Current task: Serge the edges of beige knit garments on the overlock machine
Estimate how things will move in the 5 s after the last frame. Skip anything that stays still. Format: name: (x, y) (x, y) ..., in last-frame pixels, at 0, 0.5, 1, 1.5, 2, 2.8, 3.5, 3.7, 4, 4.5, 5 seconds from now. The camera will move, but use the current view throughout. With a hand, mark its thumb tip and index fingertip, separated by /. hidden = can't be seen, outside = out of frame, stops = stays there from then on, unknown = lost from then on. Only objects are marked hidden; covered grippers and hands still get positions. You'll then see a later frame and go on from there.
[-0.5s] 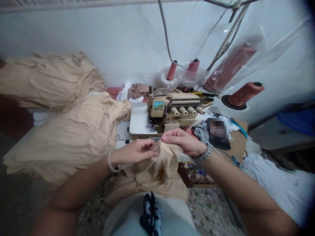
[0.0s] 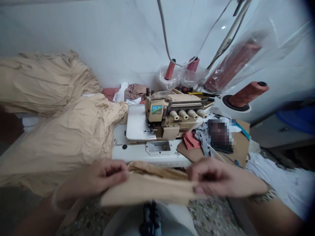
beige knit garment: (153, 186) (147, 153) (149, 148) (153, 154) (155, 156) (150, 147) (152, 153) (149, 156) (150, 157) (141, 145) (146, 150)
left hand: (128, 171)/(123, 179) (137, 127)/(131, 133) (136, 119)/(131, 122) (141, 131)/(147, 125) (143, 136)/(146, 126) (132, 121)/(129, 113) (140, 156)/(139, 151) (129, 142)/(132, 145) (129, 141)/(126, 148) (127, 119)/(122, 115) (141, 133)/(141, 130)
right hand: (187, 183)/(194, 186) (162, 132)/(167, 140) (172, 126)/(174, 134) (161, 144)/(159, 148) (164, 148)/(164, 152) (178, 156)/(180, 154) (172, 158)/(165, 157) (177, 165)/(169, 162) (180, 172)/(172, 170) (168, 147)/(163, 146) (160, 138)/(156, 141)

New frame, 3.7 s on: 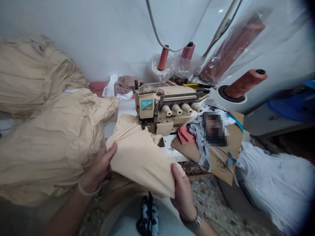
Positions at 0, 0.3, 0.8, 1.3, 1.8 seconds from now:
beige knit garment: (142, 156) (143, 157) (133, 144) (138, 150) (143, 153)
left hand: (118, 144)/(123, 146) (119, 143)/(116, 149) (116, 118)/(110, 113) (132, 132)/(132, 129) (132, 138)/(142, 135)
right hand: (171, 164)/(163, 161) (174, 172)/(166, 168) (162, 146)/(156, 145) (152, 138)/(149, 140) unknown

